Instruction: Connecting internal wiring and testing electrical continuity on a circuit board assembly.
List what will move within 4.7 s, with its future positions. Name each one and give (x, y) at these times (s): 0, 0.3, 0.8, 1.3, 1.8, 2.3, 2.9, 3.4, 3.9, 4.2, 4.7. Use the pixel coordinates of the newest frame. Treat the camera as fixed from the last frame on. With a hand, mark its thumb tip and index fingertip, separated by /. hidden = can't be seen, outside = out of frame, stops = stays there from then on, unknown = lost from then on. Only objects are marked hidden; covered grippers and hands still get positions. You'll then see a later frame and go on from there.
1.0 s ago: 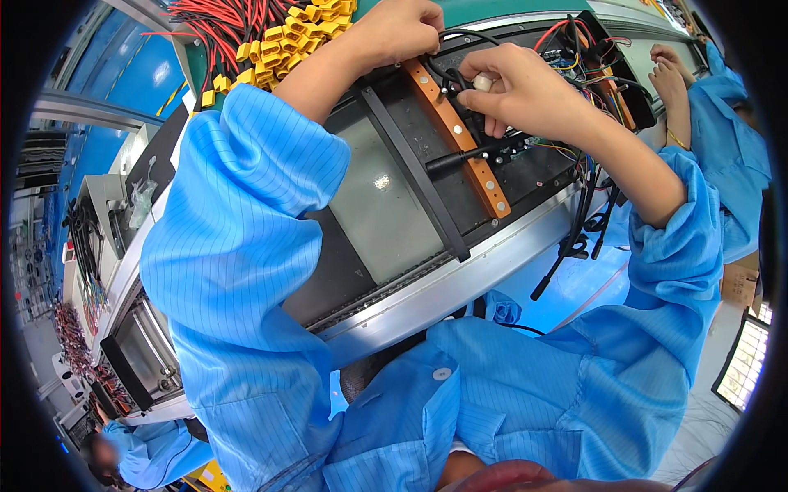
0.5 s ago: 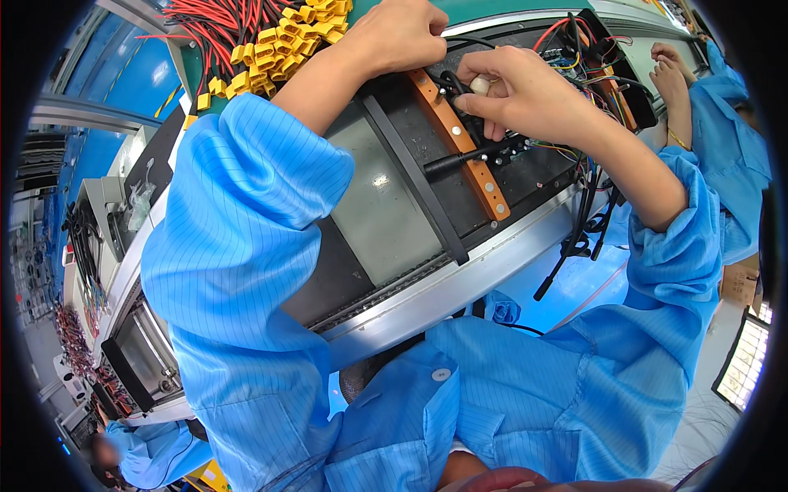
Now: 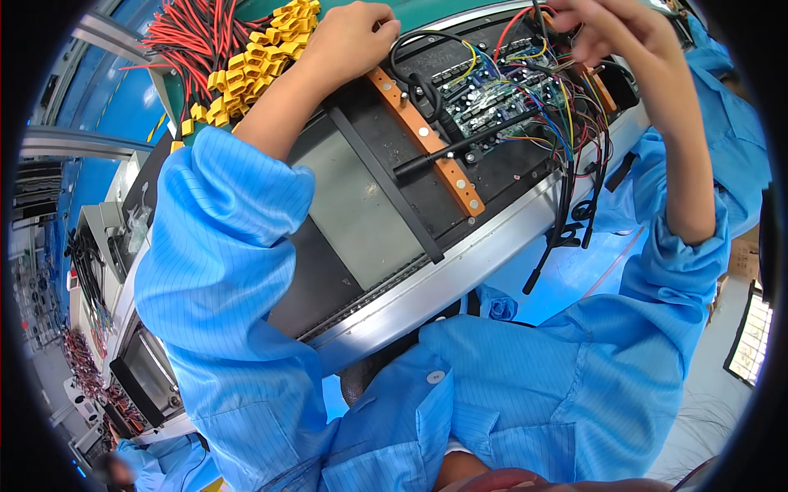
black fixture tray with wired circuit board: (495, 111) (495, 111) (495, 111) (492, 108) (494, 117) (405, 165) (407, 182) (727, 377) hidden hidden hidden
left hand: (404, 28)/(392, 37) (408, 36)/(405, 39) (378, 29)/(384, 10) (370, 202)/(327, 147) (393, 192)/(368, 151) (261, 264)/(263, 235) (236, 277)/(248, 250) unknown
right hand: (579, 17)/(561, 21) (649, 58)/(629, 48) (651, 94)/(643, 80) (648, 108)/(640, 93) (641, 116)/(630, 116) (614, 78)/(584, 68) (603, 88)/(580, 76) unknown

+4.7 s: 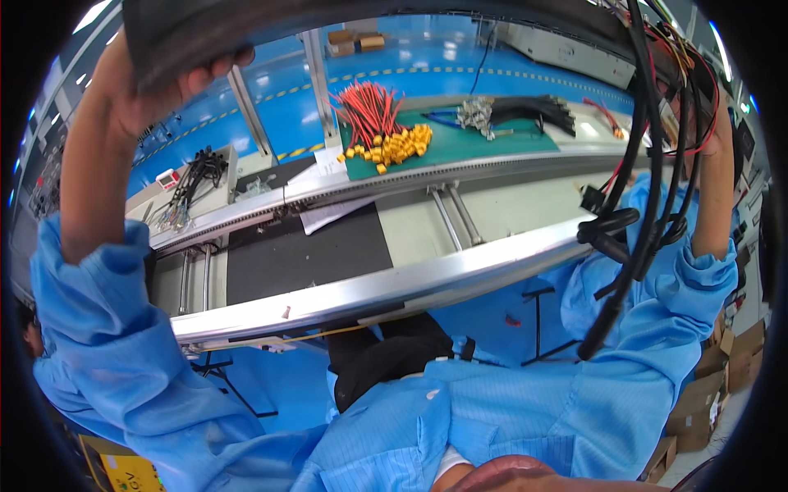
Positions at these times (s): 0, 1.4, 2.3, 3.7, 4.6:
black fixture tray with wired circuit board: (431, 5) (507, 245) (548, 247) (631, 235) (631, 235)
left hand: outside/(286, 9) (429, 219)/(424, 192) (481, 220)/(463, 198) (533, 243)/(550, 240) (627, 151)/(620, 171)

